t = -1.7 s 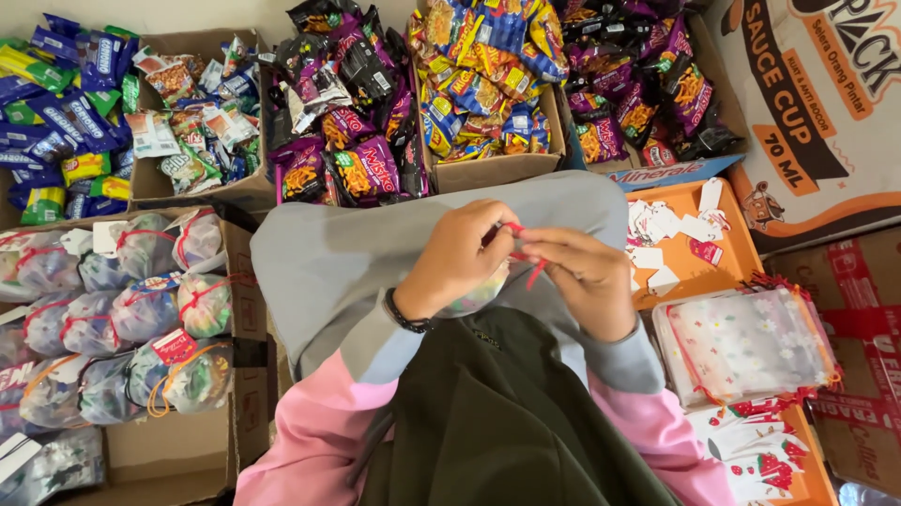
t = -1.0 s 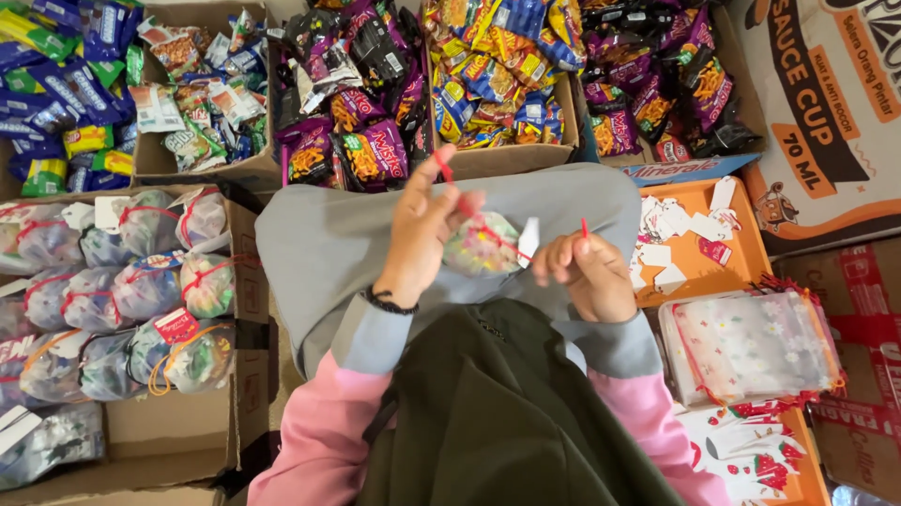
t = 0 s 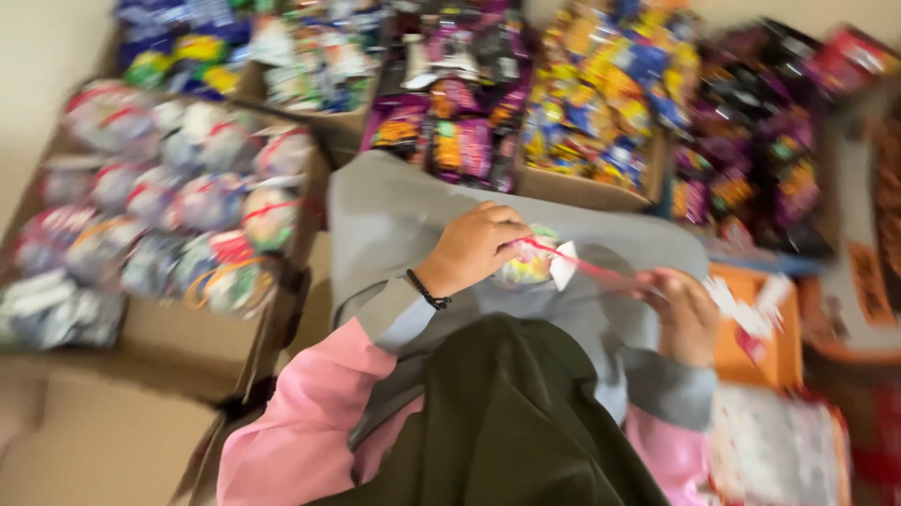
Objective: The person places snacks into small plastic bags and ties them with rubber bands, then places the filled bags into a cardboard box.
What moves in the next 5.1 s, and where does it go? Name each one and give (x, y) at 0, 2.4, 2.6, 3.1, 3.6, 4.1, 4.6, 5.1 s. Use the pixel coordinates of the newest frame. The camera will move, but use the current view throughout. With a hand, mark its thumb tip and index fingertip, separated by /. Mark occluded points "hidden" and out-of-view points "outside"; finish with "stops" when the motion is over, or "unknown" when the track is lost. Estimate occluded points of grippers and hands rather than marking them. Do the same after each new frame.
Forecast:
filled snack pouch with red drawstring: (527, 259) (53, 326) (53, 326) hidden hidden hidden hidden hidden
daisy-print pouch with orange drawstring: (771, 447) (771, 447) (771, 447) (771, 447) (771, 447) (766, 445) outside (655, 310)
left hand: (521, 246)/(525, 234) (361, 226)/(350, 211) (410, 208)/(398, 187) (397, 166)/(362, 152) (383, 154)/(352, 147) (391, 156)/(361, 151) (437, 161)/(430, 153) (593, 274)/(589, 248)
right hand: (672, 279)/(658, 274) (664, 274)/(682, 260) (682, 291)/(696, 281) (731, 397)/(744, 391) (735, 450)/(763, 460) (724, 455)/(730, 448) (891, 484)/outside (670, 323)/(683, 308)

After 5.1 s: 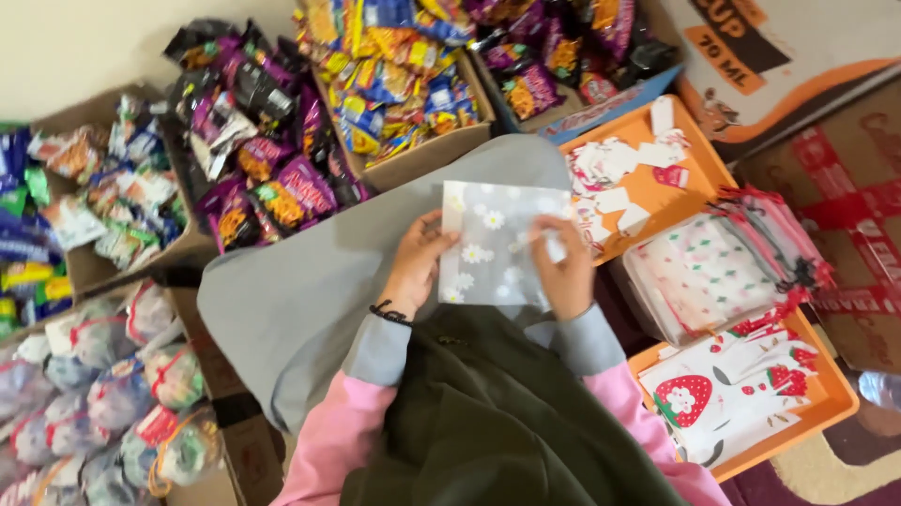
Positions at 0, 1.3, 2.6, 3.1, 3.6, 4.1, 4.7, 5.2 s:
daisy-print pouch with orange drawstring: (503, 245) (404, 165) (337, 67) (373, 70) (416, 85) (417, 101) (351, 117) (398, 159)
purple Twistko snack packet: hidden hidden (506, 17) (512, 56) (496, 143) (494, 173) (457, 165) (415, 178)
left hand: (457, 235)/(445, 212) (419, 208)/(427, 205) (321, 123)/(326, 90) (393, 119)/(369, 83) (431, 155)/(420, 100) (429, 184)/(435, 111) (429, 185)/(437, 126) (441, 207)/(442, 152)
right hand: (539, 237)/(538, 218) (428, 198)/(429, 182) (521, 28)/(520, 4) (536, 66)/(550, 60) (515, 145)/(530, 123) (494, 160)/(476, 141) (465, 170)/(464, 141) (468, 178)/(472, 161)

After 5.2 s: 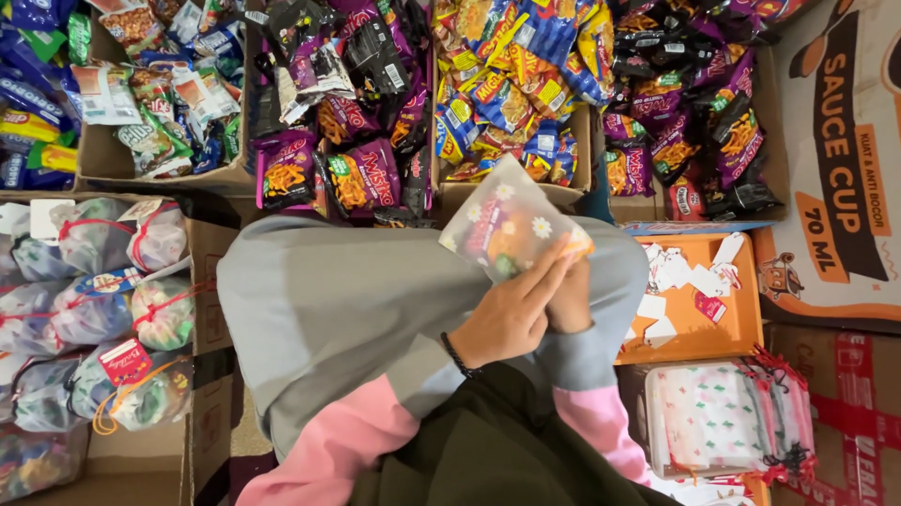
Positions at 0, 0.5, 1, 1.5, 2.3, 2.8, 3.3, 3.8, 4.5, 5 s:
daisy-print pouch with orange drawstring: (512, 225) (489, 222) (443, 194) (449, 196) (481, 258) (395, 304) (405, 288) (414, 291) (394, 304) (411, 316)
purple Twistko snack packet: (507, 236) (476, 222) (426, 193) (433, 193) (396, 268) (377, 308) (373, 316) (375, 317) (359, 324) (371, 303)
blue and yellow Migo snack packet: hidden (548, 148) (545, 143) (571, 154) (526, 276) (443, 302) (468, 274) (479, 287) (422, 299) (400, 319)
left hand: (539, 298)/(575, 257) (445, 248)/(471, 196) (402, 224)/(418, 170) (408, 219)/(423, 165) (462, 291)/(504, 231) (474, 326)/(471, 274) (470, 340)/(467, 295) (474, 363)/(487, 317) (476, 366)/(488, 319) (393, 330)/(314, 265)
right hand: (546, 246)/(557, 230) (561, 221)/(567, 204) (539, 150)/(557, 158) (582, 159)/(593, 157) (572, 276)/(544, 260) (462, 322)/(466, 288) (489, 288)/(493, 286) (512, 284)/(511, 280) (447, 307)/(453, 286) (386, 331)/(410, 284)

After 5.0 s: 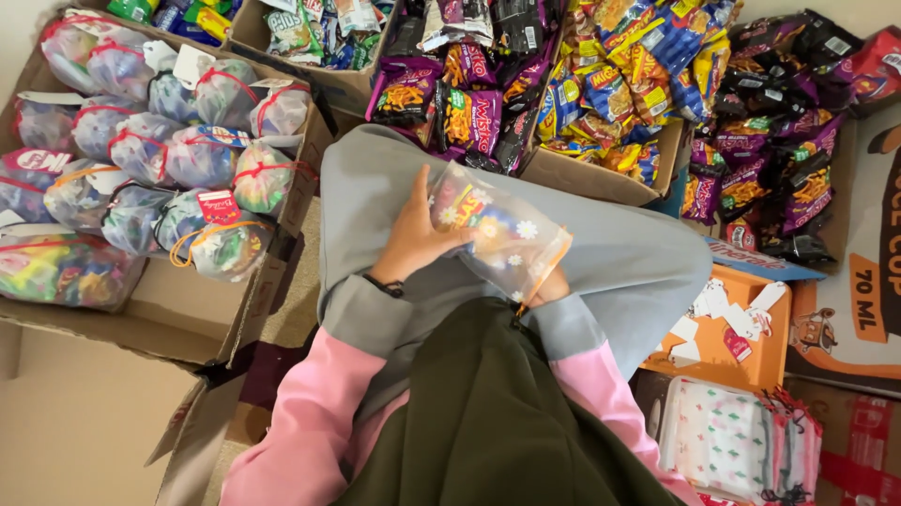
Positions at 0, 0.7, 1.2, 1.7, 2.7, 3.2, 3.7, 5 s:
daisy-print pouch with orange drawstring: (496, 233) (488, 216) (505, 175) (483, 134) (451, 139) (457, 140) (461, 142) (469, 151)
purple Twistko snack packet: (465, 211) (451, 203) (508, 167) (491, 136) (458, 128) (463, 131) hidden hidden
blue and yellow Migo snack packet: (490, 229) (463, 214) (493, 173) (472, 137) (440, 150) (442, 152) hidden hidden
green and white Pilus snack packet: hidden hidden hidden hidden hidden (364, 24) (454, 132) (464, 150)
left hand: (481, 237)/(423, 164) (477, 218)/(425, 177) (471, 185)/(432, 145) (443, 148)/(461, 123) (377, 75)/(367, 61) (341, 37)/(337, 27) (421, 123)/(432, 120) (436, 149)/(438, 136)
right hand: (472, 238)/(499, 209) (489, 225)/(475, 219) (542, 169)/(534, 162) (518, 119)/(511, 101) (493, 126)/(486, 129) (501, 130)/(493, 131) (506, 143)/(497, 151) (506, 131)/(495, 153)

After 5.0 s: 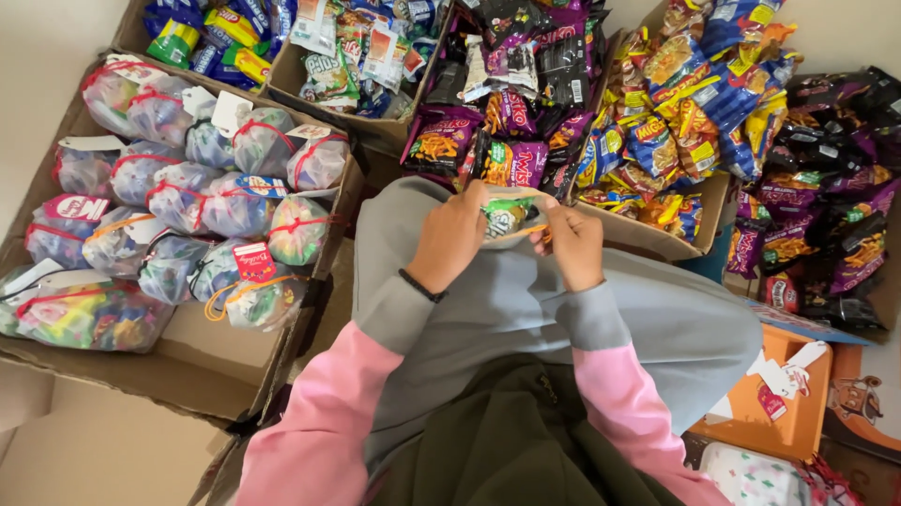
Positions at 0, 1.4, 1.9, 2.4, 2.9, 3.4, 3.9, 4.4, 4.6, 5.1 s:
daisy-print pouch with orange drawstring: (510, 218) (505, 216) (486, 206) (455, 162) (444, 153) (467, 188) (536, 331) (597, 375) (601, 390) (627, 387)
green and white Pilus snack packet: (505, 218) (506, 218) (484, 208) (447, 162) (437, 157) (463, 189) (524, 320) (586, 367) (605, 382) (623, 381)
yellow and green wafer packet: hidden hidden hidden hidden (256, 58) (288, 85) (525, 343) (589, 386) (607, 404) (618, 395)
left hand: (475, 214)/(479, 205) (496, 218)/(480, 199) (474, 198)/(463, 183) (254, 37)/(232, 24) (270, 72)/(250, 52) (271, 87)/(240, 56) (508, 346)/(499, 310) (568, 392)/(556, 383) (572, 410)/(574, 402) (569, 394)/(578, 373)
right hand: (549, 199)/(535, 218) (539, 208)/(534, 231) (537, 200)/(532, 226) (514, 142)/(494, 163) (498, 134)/(481, 144) (535, 172)/(516, 187) (600, 309)/(576, 314) (646, 381)/(623, 378) (666, 388)/(637, 395) (684, 405)/(658, 410)

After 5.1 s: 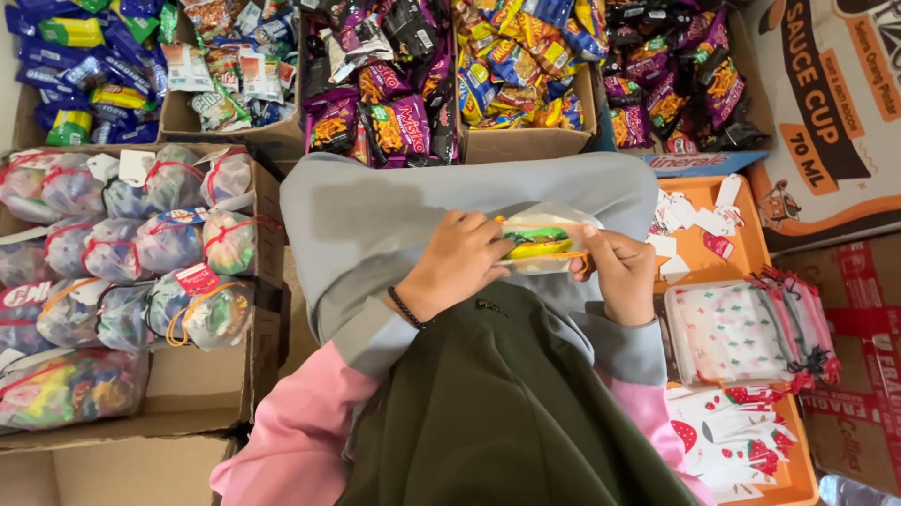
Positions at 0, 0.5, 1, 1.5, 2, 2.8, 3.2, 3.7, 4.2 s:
daisy-print pouch with orange drawstring: (543, 239) (579, 255) (577, 254) (580, 261) (570, 246) (519, 248) (558, 250) (569, 247) (553, 238)
green and white Pilus snack packet: (538, 235) (570, 251) (569, 249) (554, 262) (552, 235) hidden hidden hidden hidden
yellow and green wafer packet: (539, 249) (582, 266) (585, 265) (597, 264) (580, 244) hidden hidden hidden hidden
left hand: (506, 273)/(505, 250) (536, 245)/(518, 185) (522, 240)/(515, 231) (522, 253)/(524, 241) (467, 208)/(472, 203) (614, 273)/(619, 266) (614, 251)/(613, 247) (625, 256)/(626, 253) (610, 242)/(614, 240)
right hand: (586, 226)/(570, 241) (651, 232)/(632, 258) (645, 238)/(630, 226) (685, 238)/(668, 228) (693, 241)/(679, 232) (653, 245)/(655, 235) (650, 256)/(652, 250) (622, 253)/(635, 243) (630, 247)/(644, 235)

